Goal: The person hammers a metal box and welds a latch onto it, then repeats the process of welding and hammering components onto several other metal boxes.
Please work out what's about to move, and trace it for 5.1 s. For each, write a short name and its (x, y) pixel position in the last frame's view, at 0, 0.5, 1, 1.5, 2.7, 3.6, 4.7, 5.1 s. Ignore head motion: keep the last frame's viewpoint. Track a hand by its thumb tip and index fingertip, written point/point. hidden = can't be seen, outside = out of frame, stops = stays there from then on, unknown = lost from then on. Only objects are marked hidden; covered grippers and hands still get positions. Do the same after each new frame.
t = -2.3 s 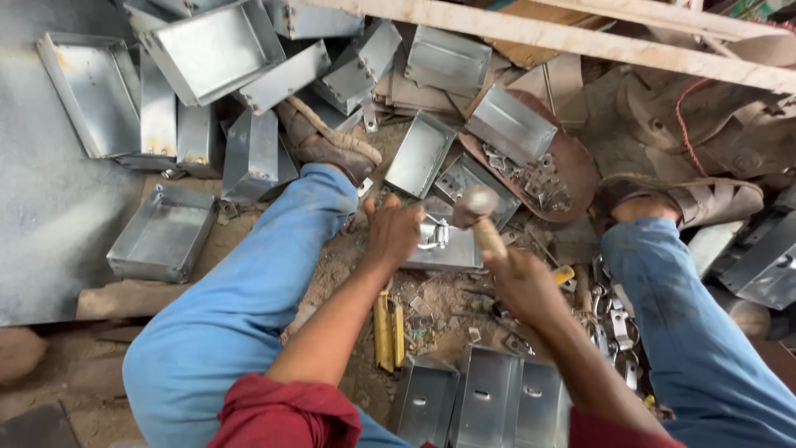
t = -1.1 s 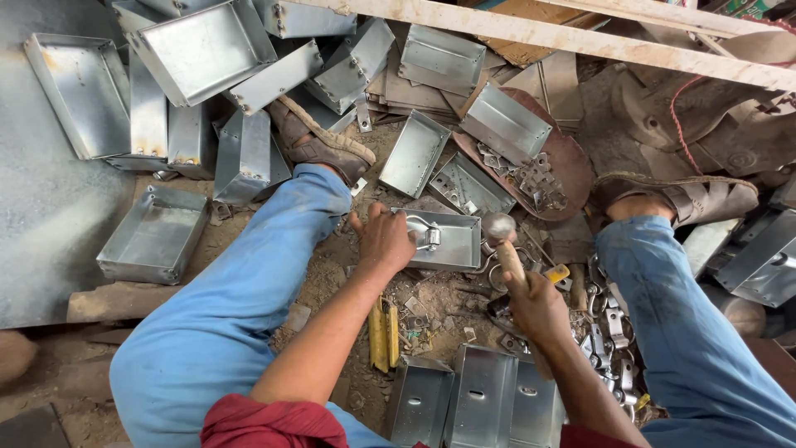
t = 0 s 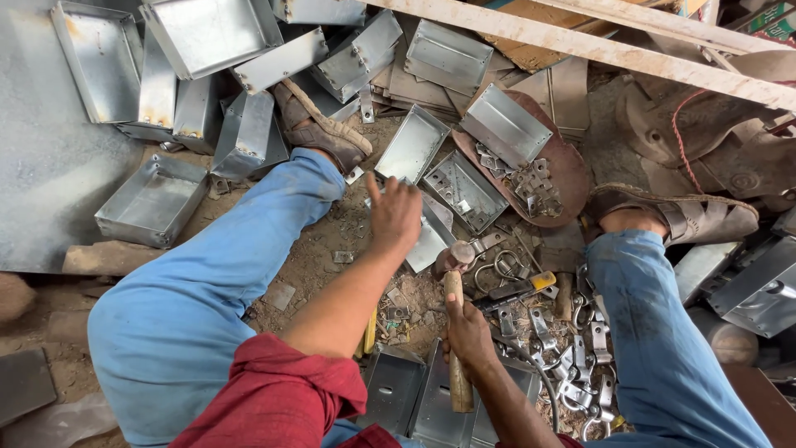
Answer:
metal box with latch: (423, 230) (408, 212) (406, 221) (405, 219) (396, 219) (391, 216) (396, 212) (398, 216)
wooden-handled hammer: (455, 292) (457, 291) (468, 285) (482, 275) (437, 231) (431, 226) (430, 227) (484, 246)
left hand: (408, 217)/(409, 204) (430, 232)/(430, 202) (432, 256)/(437, 224) (425, 260)/(439, 231) (419, 269)/(419, 255) (420, 266)/(413, 252) (413, 266)/(410, 264) (417, 269)/(414, 248)
right hand: (452, 298)/(444, 312) (458, 297)/(447, 306) (469, 288)/(458, 294) (487, 280)/(475, 288) (438, 246)/(449, 262) (434, 241)/(446, 257) (428, 241)/(445, 246) (487, 265)/(491, 284)

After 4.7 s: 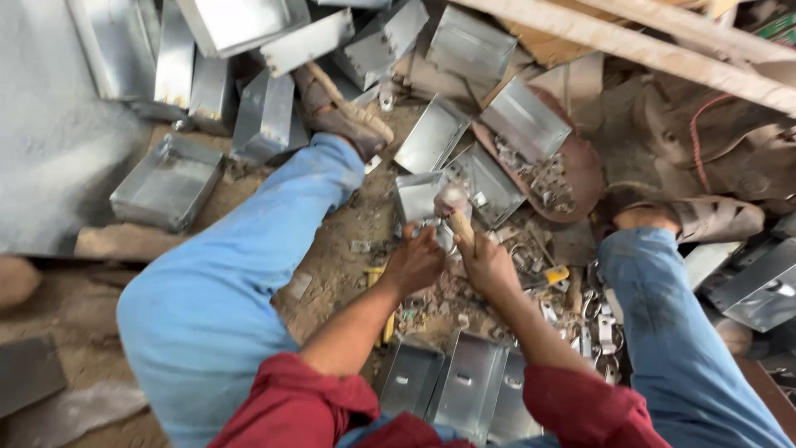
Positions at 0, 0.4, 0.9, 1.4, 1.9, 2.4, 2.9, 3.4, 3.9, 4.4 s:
metal box with latch: (423, 207) (427, 211) (438, 215) (403, 224) (420, 218) (398, 219) (404, 217) (403, 214) (407, 218) (409, 220)
wooden-handled hammer: (460, 224) (519, 245) (575, 346) (568, 347) (567, 363) (565, 343) stops
yellow and black welding electrode holder: (542, 279) (542, 279) (542, 279) (542, 279) (542, 279) (534, 287) (527, 285) (545, 295) (547, 280) (531, 261)
left hand: (438, 261)/(435, 259) (444, 264)/(440, 244) (460, 214)/(444, 216) (354, 187)/(375, 193) (353, 175)/(391, 185) (348, 189)/(358, 197) (361, 187)/(370, 202) (360, 185)/(368, 195) (365, 186)/(377, 200) (378, 186)/(391, 203)
right hand: (458, 238)/(472, 243) (522, 264)/(522, 283) (566, 342)/(564, 365) (562, 334)/(576, 344) (563, 305)/(569, 309) (532, 286)/(522, 296) (520, 273)/(515, 287) (543, 290)/(535, 293) (557, 304)/(542, 305) (514, 305)/(503, 326)

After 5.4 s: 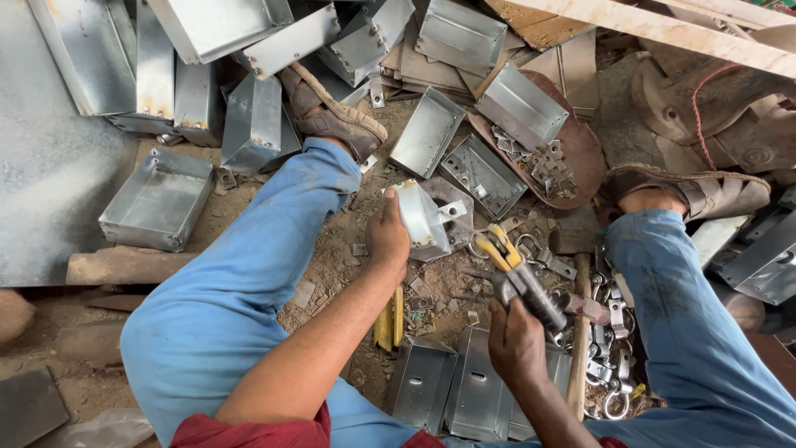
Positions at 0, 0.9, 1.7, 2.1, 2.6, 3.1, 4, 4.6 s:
metal box with latch: (422, 221) (420, 224) (417, 222) (418, 222) (417, 220) (427, 221) (438, 215) (436, 214)
yellow and black welding electrode holder: (517, 276) (525, 279) (518, 281) (519, 281) (521, 281) (579, 271) (540, 263) (533, 266)
left hand: (388, 194)/(408, 220) (389, 194)/(407, 213) (395, 198)/(402, 219) (391, 214)/(391, 225) (392, 195)/(405, 213) (422, 217)/(426, 220) (430, 265)/(419, 264) (432, 264)/(422, 262)
right hand: (498, 307)/(497, 319) (503, 310)/(505, 319) (498, 314)/(502, 316) (500, 314)/(504, 318) (501, 312)/(504, 321) (552, 298)/(538, 311) (515, 289)/(518, 296) (510, 293)/(513, 293)

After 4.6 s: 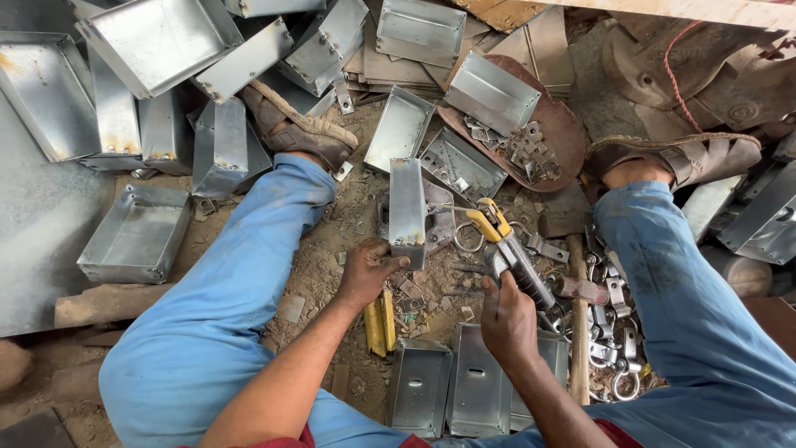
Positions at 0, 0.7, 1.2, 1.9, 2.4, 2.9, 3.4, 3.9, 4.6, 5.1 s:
metal box with latch: (407, 212) (405, 211) (406, 211) (405, 215) (400, 218) (397, 229) stops
yellow and black welding electrode holder: (506, 250) (505, 249) (509, 249) (504, 253) (556, 251) (514, 271) (491, 257) (488, 255) (486, 257) (500, 252)
left hand: (408, 262)/(399, 261) (404, 259)/(385, 267) (406, 258)/(400, 258) (406, 261)/(398, 248) (387, 223)/(397, 219) (359, 231)/(368, 231) (362, 233)/(373, 231) (364, 235)/(370, 234) (361, 235)/(370, 235) (367, 236)/(376, 236)
right hand: (488, 281)/(492, 279) (485, 281)/(489, 283) (489, 282)/(491, 289) (484, 285)/(489, 284) (528, 282)/(519, 291) (494, 306)/(494, 312) (473, 288)/(478, 290) (470, 287)/(475, 292) (471, 288)/(475, 280) (474, 286)/(473, 288)

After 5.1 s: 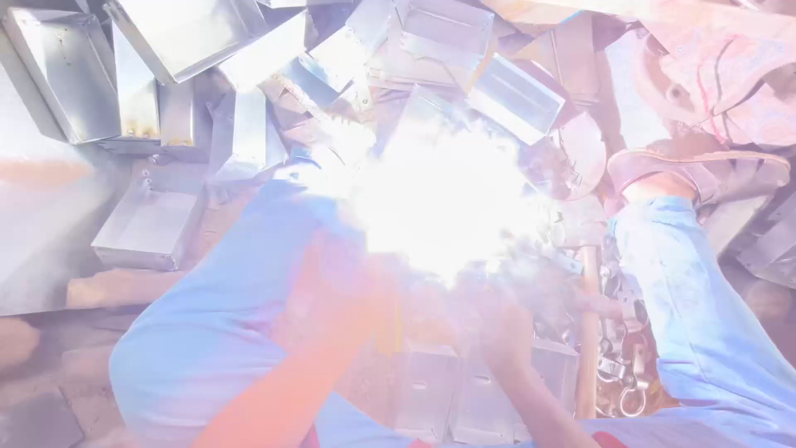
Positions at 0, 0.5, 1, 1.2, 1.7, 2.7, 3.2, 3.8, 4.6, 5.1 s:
metal box with latch: (415, 230) (416, 232) (413, 236) (404, 244) (398, 246) (400, 244) (399, 244) (400, 242) (411, 239) (436, 205)
yellow and black welding electrode holder: (519, 259) (534, 256) (528, 256) (526, 258) (488, 261) (476, 263) (476, 262) (488, 259) (547, 249) (571, 235)
left hand: (382, 233)/(391, 233) (375, 234)/(388, 235) (359, 239)/(372, 238) (351, 245)/(366, 244) (348, 244)/(366, 253) (355, 246)/(369, 249) (355, 245)/(370, 246) (355, 244)/(370, 249) (355, 223)/(375, 228) (385, 186)/(381, 198)
right hand: (489, 292)/(488, 293) (505, 286)/(504, 296) (504, 288)/(503, 300) (504, 288)/(501, 303) (471, 291)/(466, 306) (461, 294)/(455, 308) (462, 293)/(455, 305) (472, 291)/(462, 301) (524, 279)/(511, 291) (545, 265)/(531, 277)

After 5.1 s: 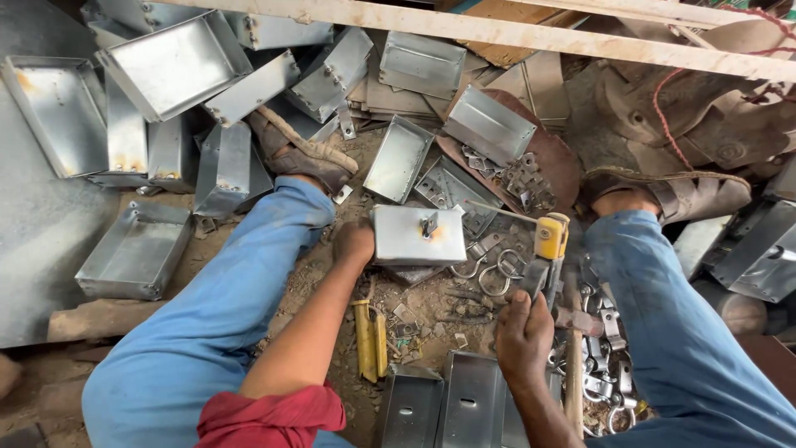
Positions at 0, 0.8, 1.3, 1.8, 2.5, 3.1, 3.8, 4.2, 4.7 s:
yellow and black welding electrode holder: (545, 264) (490, 270) (485, 267) (487, 267) (622, 256) (749, 285) (743, 278) stops
left hand: (370, 218)/(367, 229) (478, 341)/(464, 314) (471, 337)/(459, 310) (472, 335)/(464, 308) (479, 338)/(483, 324) (549, 181)/(548, 180) (558, 147)/(556, 152) (552, 148)/(544, 155) (580, 145)/(576, 153)
right hand: (522, 293)/(509, 306) (469, 298)/(474, 311) (466, 297)/(473, 298) (469, 299)/(476, 307) (591, 290)/(573, 298) (720, 309)/(695, 312) (715, 301)/(689, 304) (711, 298)/(685, 300) (711, 295)/(686, 299)

